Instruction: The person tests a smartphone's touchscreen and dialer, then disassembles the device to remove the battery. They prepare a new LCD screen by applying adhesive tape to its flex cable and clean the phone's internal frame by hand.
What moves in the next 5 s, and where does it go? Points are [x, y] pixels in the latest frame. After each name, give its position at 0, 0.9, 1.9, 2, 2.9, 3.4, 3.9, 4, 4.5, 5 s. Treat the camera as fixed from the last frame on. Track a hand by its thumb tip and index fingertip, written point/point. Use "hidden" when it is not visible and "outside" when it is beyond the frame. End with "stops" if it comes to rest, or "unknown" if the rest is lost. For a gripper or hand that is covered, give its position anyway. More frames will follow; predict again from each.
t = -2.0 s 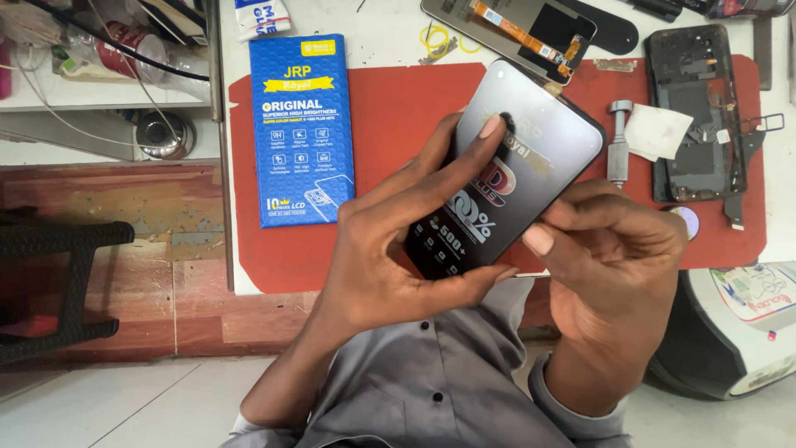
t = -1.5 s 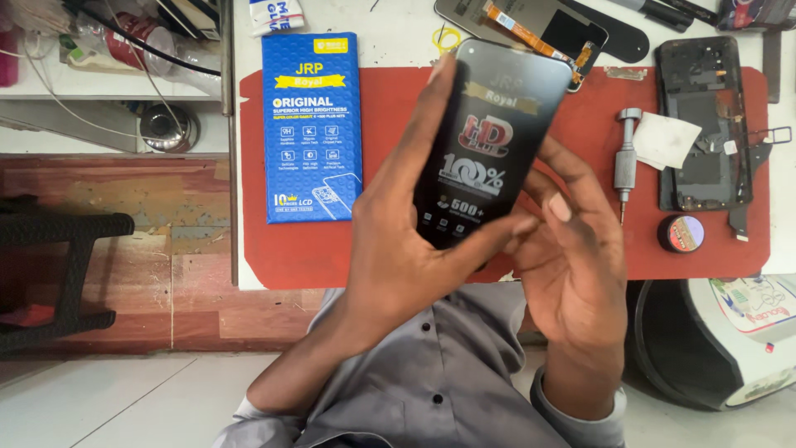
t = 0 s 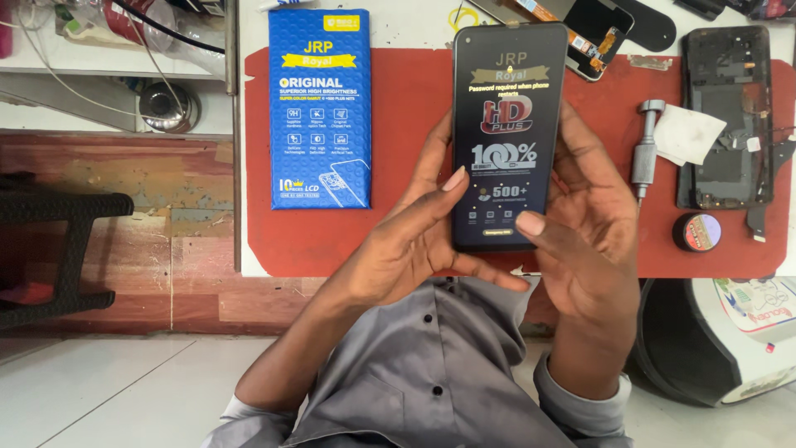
left hand: [450, 173]/[462, 102] [454, 179]/[457, 103] [441, 172]/[463, 107] [443, 168]/[475, 108] [446, 170]/[465, 111] [442, 173]/[465, 113] [457, 185]/[477, 113] stops
right hand: [521, 221]/[551, 108] [519, 244]/[563, 171] [530, 306]/[514, 219] [532, 310]/[514, 221] [502, 305]/[501, 210] [462, 300]/[493, 185] [466, 322]/[487, 187] [470, 319]/[488, 181] [458, 298]/[482, 178] [464, 304]/[485, 180]

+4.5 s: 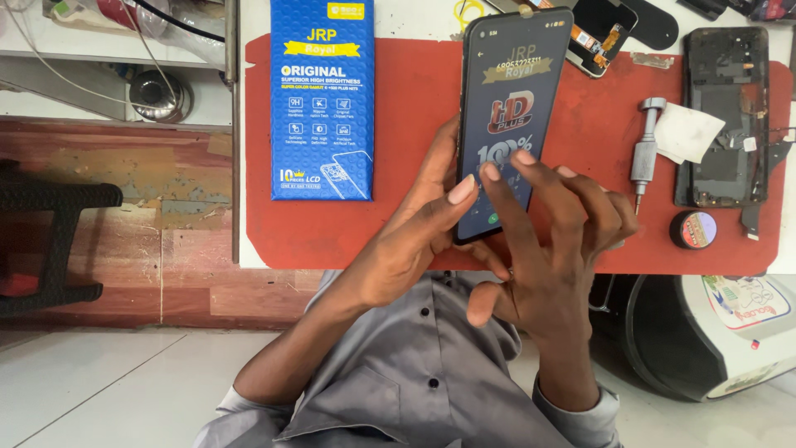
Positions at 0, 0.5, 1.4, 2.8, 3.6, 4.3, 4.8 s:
black smartphone: [509, 124] [506, 122] [502, 120] [506, 120] [502, 118] [491, 113] [483, 110]
left hand: [473, 174]/[483, 107] [465, 173]/[479, 108] [457, 180]/[466, 101] [465, 179]/[480, 101] [460, 180]/[473, 98] [451, 171]/[464, 96] [443, 166]/[451, 91]
right hand: [463, 296]/[487, 175] [470, 303]/[491, 177] [464, 318]/[491, 175] [470, 322]/[490, 174] [480, 315]/[490, 169] [480, 319]/[486, 180] [483, 325]/[500, 179]

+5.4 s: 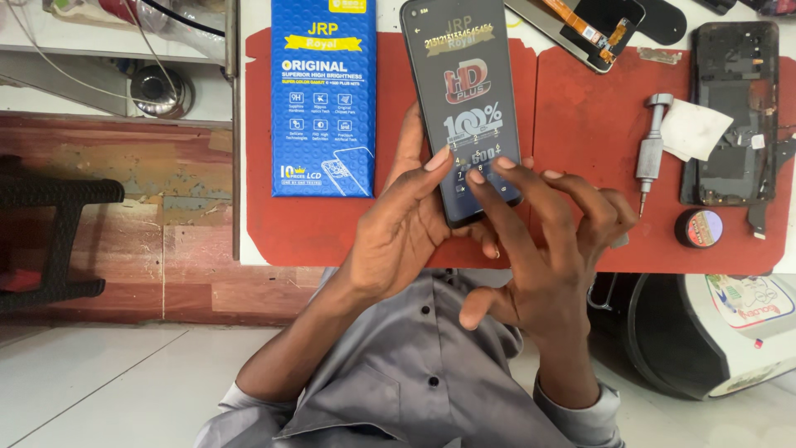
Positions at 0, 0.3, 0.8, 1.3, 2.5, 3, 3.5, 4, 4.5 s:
black smartphone: [466, 106] [466, 105] [458, 103] [452, 101] [484, 110] [475, 108] [463, 108] stops
left hand: [432, 156]/[445, 84] [436, 157]/[443, 84] [433, 154]/[440, 83] [425, 153]/[440, 94] [456, 174]/[458, 94] [441, 162]/[444, 86] [425, 151]/[438, 83] [432, 159]/[442, 89] [427, 151]/[451, 98]
right hand: [461, 323]/[478, 183] [468, 304]/[488, 171] [428, 292]/[481, 184] [418, 281]/[487, 186] [414, 270]/[482, 171] [490, 296]/[546, 176] [518, 295]/[513, 195] [516, 298]/[511, 205] [515, 337]/[496, 222]

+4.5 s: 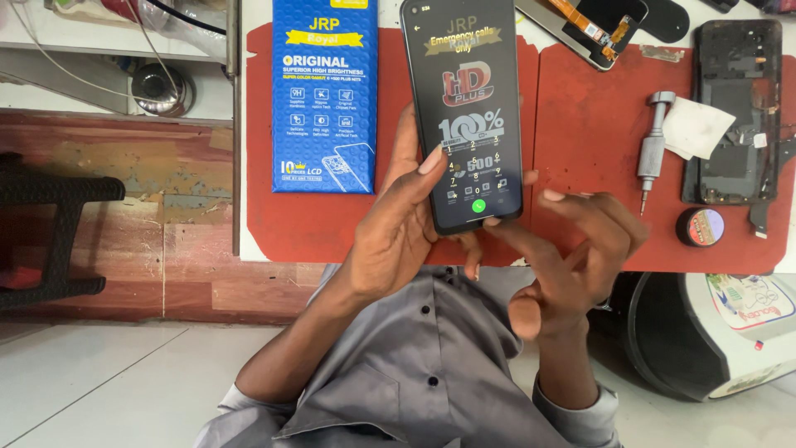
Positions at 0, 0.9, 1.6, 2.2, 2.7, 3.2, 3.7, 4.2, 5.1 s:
black smartphone: [466, 109] [520, 148] [522, 148] [524, 150] [524, 151] [524, 152] [522, 146] [517, 144] [503, 136]
left hand: [429, 149]/[453, 96] [487, 192]/[485, 116] [493, 191]/[495, 120] [497, 193]/[493, 119] [492, 193]/[493, 121] [495, 195]/[492, 117] [478, 179]/[491, 116] [462, 182]/[489, 116] [460, 171]/[470, 102]
right hand: [515, 336]/[497, 220] [513, 233]/[533, 105] [550, 206]/[567, 94] [570, 250]/[566, 92] [555, 252]/[535, 103] [573, 263]/[553, 97] [571, 178]/[617, 111] [527, 232]/[534, 180] [689, 282]/[561, 198]

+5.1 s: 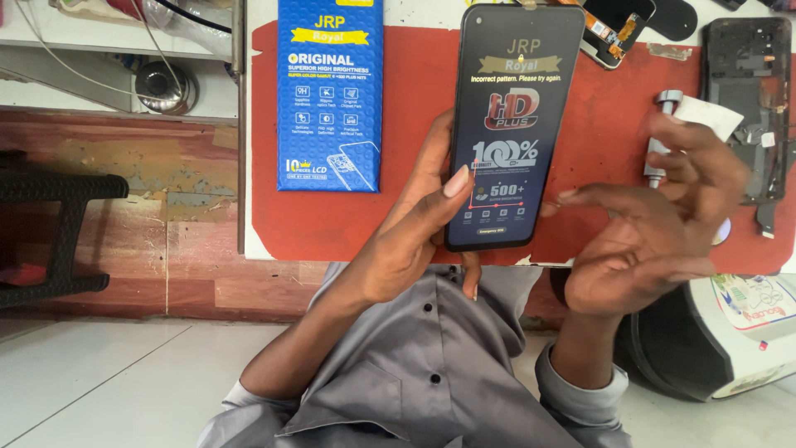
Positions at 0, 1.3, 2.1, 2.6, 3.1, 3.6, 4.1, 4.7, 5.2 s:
black smartphone: [510, 128] [558, 130] [541, 157] [521, 156] [545, 146] [557, 136] [550, 137] stops
white phone battery with yellow edges: hidden [530, 163] [517, 194] [504, 196] [526, 186] [528, 179] [524, 182] stops
left hand: [466, 164]/[477, 94] [522, 230]/[511, 122] [528, 172]/[554, 141] [495, 149]/[551, 111] [491, 273]/[498, 120] [492, 226]/[505, 110] [504, 206]/[494, 105] [492, 227]/[483, 98] [493, 213]/[482, 101]
right hand: [700, 278]/[567, 193] [532, 198]/[552, 154] [513, 227]/[524, 175] [501, 224]/[511, 170] [560, 208]/[548, 158] [584, 199]/[561, 139] [568, 195]/[546, 158] [564, 197]/[546, 168] [567, 195]/[542, 167]

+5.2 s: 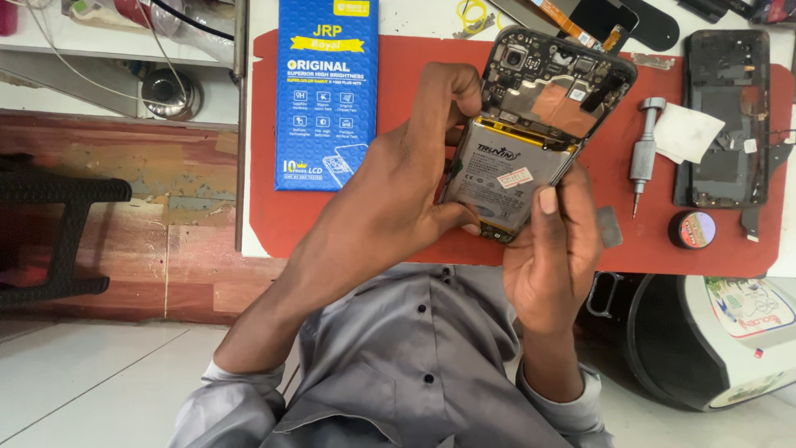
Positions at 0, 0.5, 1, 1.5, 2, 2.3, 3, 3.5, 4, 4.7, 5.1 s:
black smartphone: [534, 134] [544, 128] [546, 131] [678, 139] [606, 161] [601, 162] [570, 161] [564, 159] [527, 163] [505, 182] [502, 183]
white phone battery with yellow edges: [507, 175] [515, 182] [510, 213] [436, 124] [503, 123] [509, 122] [233, 80] [291, 93] [295, 127] stops
blue JRP LCD box: [327, 93] [327, 93] [327, 93] [327, 93] [327, 93] [327, 93] [327, 93] [371, 75] [383, 72] stops
left hand: [484, 210]/[469, 101] [469, 203]/[460, 140] [477, 207]/[486, 170] [412, 102]/[400, 83] [492, 137]/[498, 53] [479, 146]/[477, 40] [209, 99]/[178, 28] [264, 109]/[247, 48] [406, 156]/[402, 126] [467, 170]/[506, 134] [466, 160]/[500, 115]
right hand: [554, 192]/[530, 166] [563, 191]/[552, 150] [571, 183]/[540, 169] [703, 208]/[696, 156] [660, 189]/[621, 164] [647, 198]/[611, 161] [622, 188]/[580, 171] [601, 184]/[573, 171] [568, 190]/[547, 163] [542, 205]/[526, 166] [531, 207]/[515, 167]

